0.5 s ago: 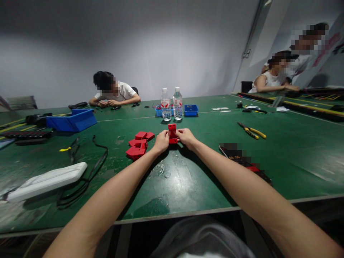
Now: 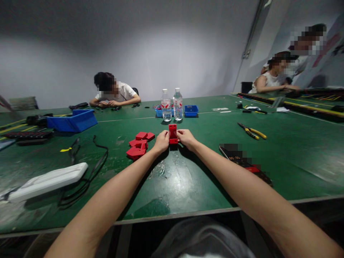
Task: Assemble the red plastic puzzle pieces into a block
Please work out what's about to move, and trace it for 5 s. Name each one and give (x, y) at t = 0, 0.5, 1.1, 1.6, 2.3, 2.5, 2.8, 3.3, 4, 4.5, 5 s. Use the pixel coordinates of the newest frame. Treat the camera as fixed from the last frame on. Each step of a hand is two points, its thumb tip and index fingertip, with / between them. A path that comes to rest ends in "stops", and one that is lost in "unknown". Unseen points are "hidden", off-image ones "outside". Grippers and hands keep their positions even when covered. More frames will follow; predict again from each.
red notched puzzle core: (173, 134) (174, 134) (173, 134) (174, 134) (176, 131) (179, 129) (177, 129) stops
flat red puzzle piece: (141, 135) (141, 135) (141, 135) (141, 135) (141, 135) (141, 135) (141, 135) (141, 135) hidden hidden (164, 140)
left hand: (169, 132)/(172, 135) (170, 132)/(172, 135) (170, 133)/(173, 134) (170, 132)/(172, 135) (169, 127)/(173, 135) (167, 127)/(173, 134) (165, 135)/(165, 133) (167, 139)/(160, 134) (147, 132)/(140, 135) (157, 137)/(151, 137) (167, 137)/(165, 135)
right hand: (174, 132)/(171, 135) (174, 132)/(171, 134) (173, 133)/(171, 135) (173, 132)/(171, 135) (176, 129)/(174, 130) (179, 128)/(178, 129) (177, 128)/(178, 129) (175, 130)/(176, 132) stops

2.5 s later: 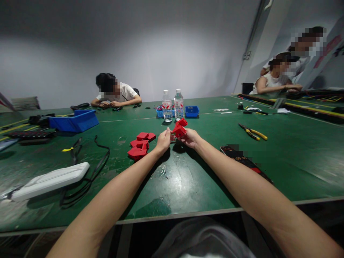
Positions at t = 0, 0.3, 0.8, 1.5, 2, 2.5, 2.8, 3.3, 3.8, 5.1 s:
red notched puzzle core: (180, 130) (178, 130) (175, 133) (177, 133) (178, 133) (177, 132) (175, 133) (176, 134) (175, 137) (174, 138)
flat red puzzle piece: (142, 135) (142, 135) (142, 135) hidden hidden (166, 140) (168, 136) (176, 134) (184, 133) (185, 132)
left hand: (169, 128)/(174, 134) (166, 135)/(167, 133) (168, 140)/(161, 135) (148, 133)/(141, 135) (159, 137)/(152, 137) (168, 137)/(166, 135) (170, 132)/(168, 131) (172, 126)/(176, 131) (175, 133)/(172, 134) (172, 133)/(174, 134)

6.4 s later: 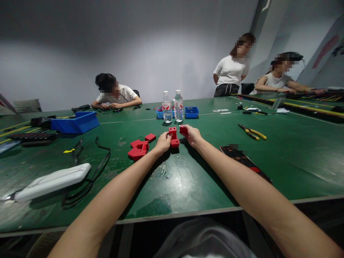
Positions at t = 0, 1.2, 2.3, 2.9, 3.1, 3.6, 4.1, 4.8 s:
flat red puzzle piece: (184, 130) (182, 128) (177, 129) (177, 128) (175, 129) stops
left hand: (171, 134)/(173, 134) (172, 135)/(173, 134) (172, 132)/(171, 134) (171, 126)/(176, 131) (170, 127)/(174, 131) unknown
right hand: (182, 126)/(183, 126) (178, 125)/(185, 124) (169, 134)/(174, 127) (170, 131)/(173, 123) (169, 131)/(170, 124) (167, 137)/(169, 127) (169, 136)/(170, 127) (167, 134)/(168, 126)

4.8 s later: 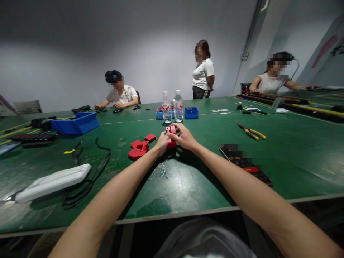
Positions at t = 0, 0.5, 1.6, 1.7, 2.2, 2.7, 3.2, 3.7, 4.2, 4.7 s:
red notched puzzle core: (171, 142) (171, 140) (173, 142) (173, 142) (171, 142) (171, 143) (172, 145) (175, 145) (177, 144) (178, 144)
flat red puzzle piece: (173, 130) (172, 133) (174, 137) (174, 137) (173, 138) (173, 138) (174, 140) (176, 140) (178, 136) (179, 136)
flat red puzzle piece: (150, 138) (150, 138) (150, 138) (150, 138) (152, 137) (163, 138) (167, 138) (173, 136) (178, 134) (184, 131)
right hand: (167, 135)/(168, 127) (173, 127)/(170, 129) (171, 129)/(170, 129) (171, 129)/(170, 129) (169, 130)/(170, 131) (168, 130)/(168, 136) (167, 133)/(168, 138) (169, 131)/(170, 137) (180, 129)/(178, 134) (181, 132)/(182, 132)

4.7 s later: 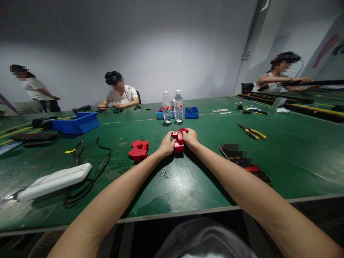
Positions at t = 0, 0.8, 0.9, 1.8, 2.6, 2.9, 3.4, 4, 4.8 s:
flat red puzzle piece: (184, 131) (183, 129) (183, 128) (183, 128) (184, 131) (184, 130) (185, 130) (184, 125) (174, 127)
left hand: (175, 140)/(177, 134) (172, 139)/(174, 133) (172, 139)/(173, 133) (172, 138)/(168, 134) (172, 138)/(170, 132) (171, 138)/(170, 133) (171, 138)/(170, 133) (171, 138)/(168, 132) (174, 137)/(171, 133)
right hand: (181, 132)/(182, 132) (187, 123)/(184, 125) (186, 124)/(184, 125) (181, 129)/(183, 127) (186, 127)/(186, 126) (186, 124)/(185, 126) (185, 123)/(185, 128) (181, 130)/(182, 120) (169, 131)/(172, 122)

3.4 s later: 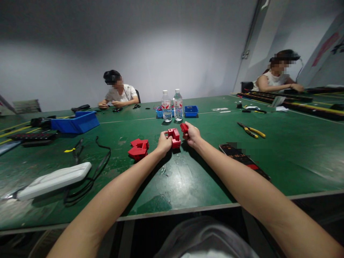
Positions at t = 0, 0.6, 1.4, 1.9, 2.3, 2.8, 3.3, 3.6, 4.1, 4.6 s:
flat red puzzle piece: (184, 128) (184, 124) (174, 126) (172, 130) stops
right hand: (185, 122)/(185, 126) (181, 128)/(182, 119) (168, 129)/(172, 121) (168, 133)/(169, 125) (168, 136)/(165, 128) (168, 137)/(164, 129) (168, 137)/(164, 129) (169, 134)/(165, 127) stops

